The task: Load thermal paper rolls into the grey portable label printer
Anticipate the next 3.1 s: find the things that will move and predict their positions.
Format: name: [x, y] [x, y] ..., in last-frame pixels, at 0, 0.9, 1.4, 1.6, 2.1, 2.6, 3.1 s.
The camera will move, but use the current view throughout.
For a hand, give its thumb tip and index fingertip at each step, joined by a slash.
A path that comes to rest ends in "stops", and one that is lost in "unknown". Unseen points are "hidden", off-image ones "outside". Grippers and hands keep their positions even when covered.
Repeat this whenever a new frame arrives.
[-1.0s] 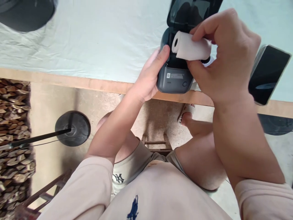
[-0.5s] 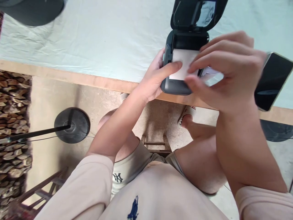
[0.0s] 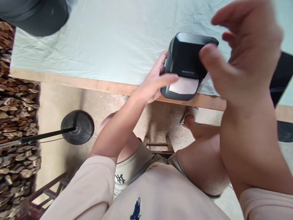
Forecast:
grey portable label printer: [185, 66] [179, 65] [185, 73] [185, 74] [179, 64] stops
white thermal paper roll: [184, 85] [175, 76] [188, 68] [189, 73] [269, 48] [239, 59] hidden
white thermal paper roll: [210, 66] [210, 66] [210, 66] [210, 66] [210, 66] [210, 66] [235, 43]
left hand: [178, 64]/[182, 45] [158, 45]/[175, 50] [175, 52]/[190, 54] [181, 55]/[195, 55] [164, 42]/[176, 56] [167, 43]/[178, 60] [166, 45]/[179, 52]
right hand: [204, 52]/[204, 20] [184, 75]/[193, 35] [193, 69]/[192, 59] [187, 79]/[189, 57] [246, 53]/[261, 44] [225, 76]/[243, 38] [223, 54]/[256, 29]

